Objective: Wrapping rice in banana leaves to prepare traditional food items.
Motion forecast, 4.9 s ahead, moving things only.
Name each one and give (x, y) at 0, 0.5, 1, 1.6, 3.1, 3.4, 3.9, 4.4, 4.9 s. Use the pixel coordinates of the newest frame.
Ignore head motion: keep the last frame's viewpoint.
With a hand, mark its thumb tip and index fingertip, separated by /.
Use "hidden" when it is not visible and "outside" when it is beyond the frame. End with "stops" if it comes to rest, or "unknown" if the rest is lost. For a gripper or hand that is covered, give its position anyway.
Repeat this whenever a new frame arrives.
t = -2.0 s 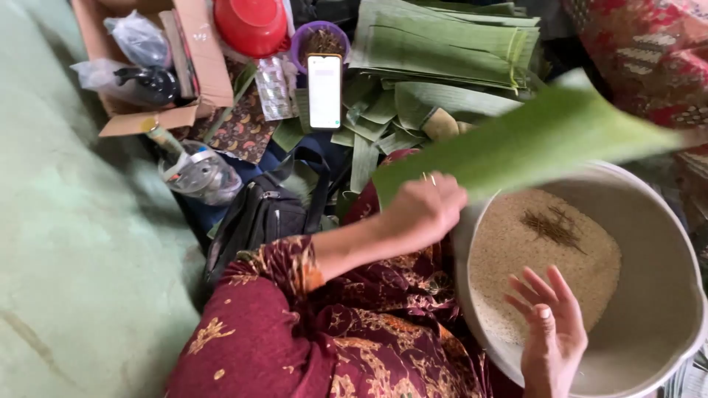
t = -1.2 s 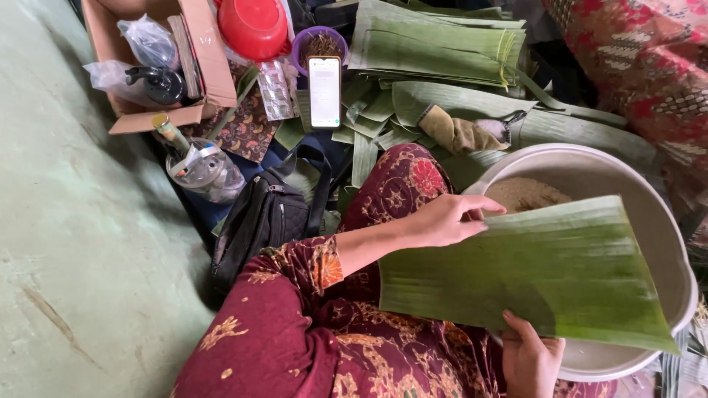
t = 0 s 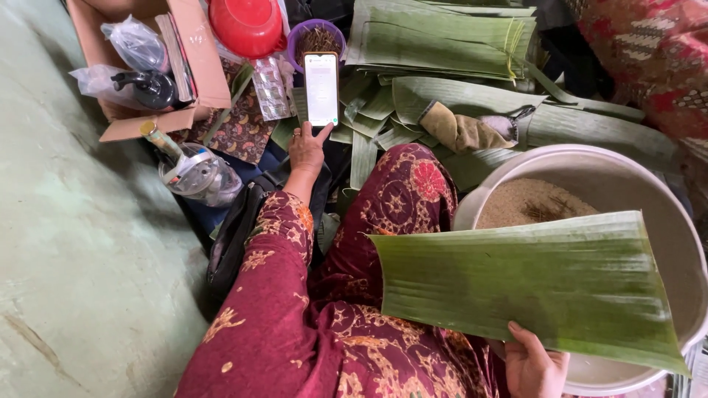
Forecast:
banana leaf wrapper: (525, 285) (524, 283) (523, 281) (523, 282) (491, 278) (496, 281) (495, 282) (489, 279) (491, 286)
left hand: (307, 141)/(332, 122) (301, 138)/(309, 105) (309, 137)/(319, 97) (309, 134)/(318, 97) (494, 227)/(493, 234) (501, 228)/(498, 234) (457, 253)/(483, 223) (384, 206)/(432, 165) (501, 235)/(499, 232)
right hand: (513, 326)/(522, 331) (513, 323)/(519, 333) (509, 322)/(515, 335) (510, 324)/(527, 317) (578, 276)/(572, 272) (576, 280)/(567, 274) (567, 279)/(559, 273) (566, 281)/(562, 275) (563, 290)/(562, 283)

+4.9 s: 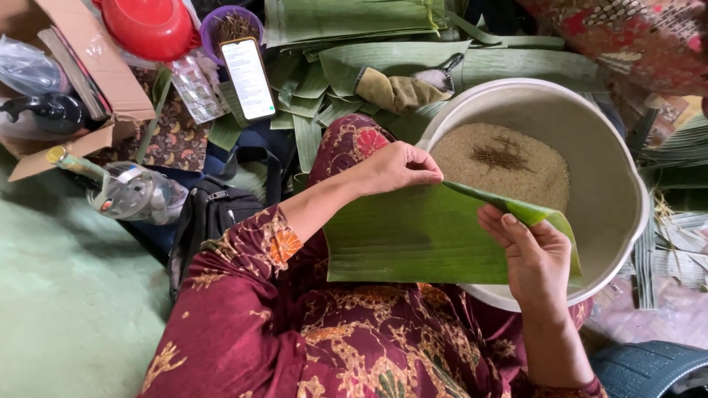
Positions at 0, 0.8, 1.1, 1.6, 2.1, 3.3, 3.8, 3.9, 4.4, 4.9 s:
banana leaf wrapper: (442, 232) (429, 226) (428, 224) (441, 228) (456, 223) (510, 294) (477, 284) (474, 286) (460, 268) (412, 268)
left hand: (441, 180)/(440, 179) (372, 222)/(369, 167) (325, 141)/(330, 151) (440, 172)/(436, 177) (437, 149)/(435, 174) (478, 240)/(517, 240) (445, 216)/(478, 227) (445, 226)/(468, 232) (401, 258)/(397, 248) (378, 305)/(364, 294)
right hand: (506, 218)/(504, 213) (467, 239)/(475, 255) (474, 240)/(484, 258) (508, 245)/(513, 254) (555, 250)/(550, 253) unknown

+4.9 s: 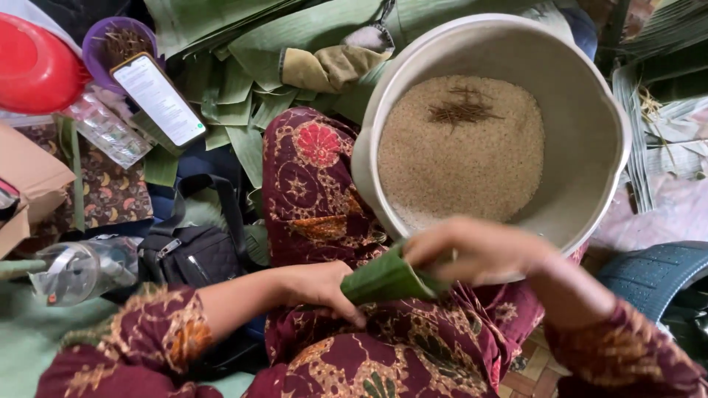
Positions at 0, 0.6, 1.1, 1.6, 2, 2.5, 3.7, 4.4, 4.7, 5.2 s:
banana leaf wrapper: (389, 280) (381, 240) (364, 252) (418, 230) (491, 189) (511, 199) (512, 180) (479, 256) (477, 301) (471, 297)
left hand: (365, 325)/(349, 315) (380, 259)/(380, 242) (371, 234)/(367, 238) (424, 212)/(421, 213) (479, 220)/(478, 202) (472, 218)/(465, 208) (505, 236)/(491, 255) (488, 274)/(480, 246) (474, 275)/(485, 261) (451, 274)/(488, 265)
right hand: (413, 260)/(404, 255) (421, 170)/(419, 170) (412, 157)/(403, 164) (443, 154)/(430, 162) (570, 133)/(550, 129) (620, 185)/(562, 189) (517, 204)/(513, 189) (524, 250)/(516, 204) (529, 247)/(517, 228) (499, 276)/(487, 244)

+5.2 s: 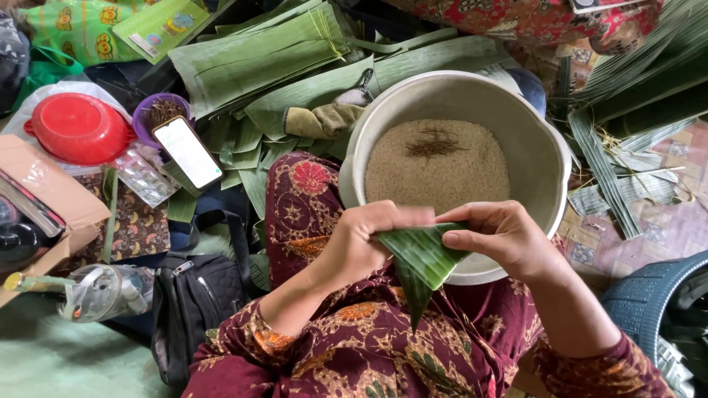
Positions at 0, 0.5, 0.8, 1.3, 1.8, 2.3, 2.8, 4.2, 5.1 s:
banana leaf wrapper: (423, 260) (420, 220) (439, 229) (424, 251) (410, 252) (413, 255) (398, 209) (394, 205) (393, 213)
left hand: (405, 241)/(427, 223) (415, 256)/(392, 187) (403, 264)/(404, 226) (396, 268)/(398, 224) (396, 274)/(399, 260) (398, 269)/(399, 266) (388, 218)/(389, 211) (386, 216)/(388, 217) (394, 229)/(390, 227)
right hand: (444, 241)/(434, 219) (454, 217)/(447, 205) (471, 226)/(458, 227) (448, 243)/(437, 238) (426, 245)/(427, 247) (414, 239)/(410, 226) (424, 167)/(420, 170) (459, 134)/(454, 132) (420, 226)/(420, 221)

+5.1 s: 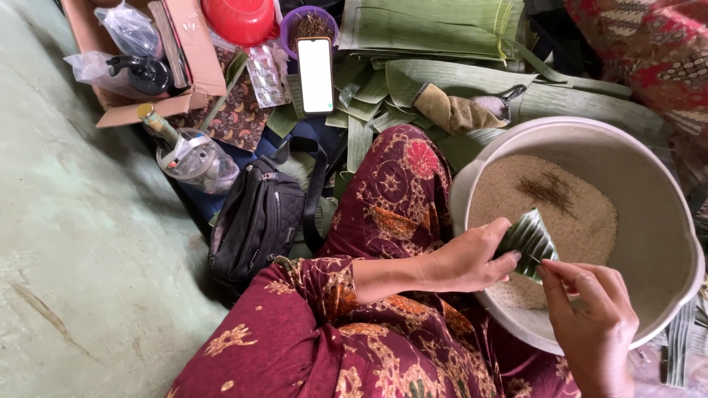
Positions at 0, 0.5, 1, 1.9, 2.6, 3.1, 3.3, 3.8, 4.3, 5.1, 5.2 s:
banana leaf wrapper: (528, 243) (532, 248) (533, 249) (526, 251) (511, 278) (451, 317) (443, 324) (442, 328) (512, 288) (545, 287) (556, 290)
left hand: (521, 259)/(512, 253) (525, 262)/(516, 258) (525, 263)/(517, 259) (517, 260)/(508, 259) (505, 300)/(499, 293) (442, 314)/(434, 319) (440, 323)/(439, 325) (441, 327)/(442, 331) (470, 297)/(525, 294) (536, 292)/(557, 274) (548, 294)/(557, 278)
right hand: (544, 269)/(549, 265) (547, 270)/(552, 269) (551, 270)/(554, 270) (546, 271)/(544, 270) (516, 298)/(520, 291) (461, 335)/(462, 327) (458, 340)/(457, 336) (453, 340)/(451, 336) (555, 320)/(542, 297) (558, 293)/(598, 270) (581, 306)/(600, 282)

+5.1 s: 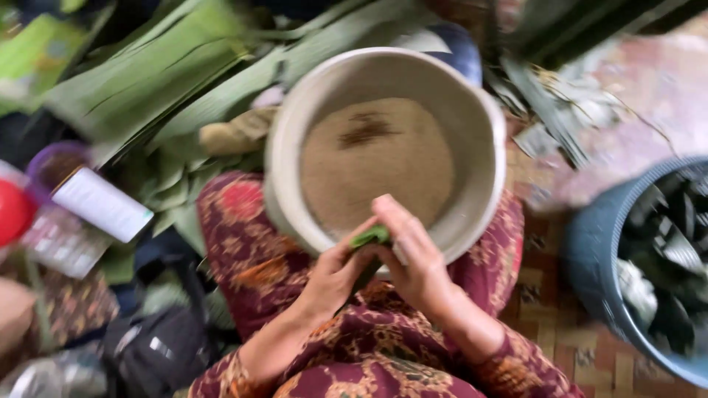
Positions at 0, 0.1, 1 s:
banana leaf wrapper: (370, 243) (377, 239) outside
left hand: (372, 249)/(379, 216) (379, 243)/(384, 216) (382, 215)/(388, 210)
right hand: (377, 242)/(378, 205) (395, 240)/(387, 212) outside

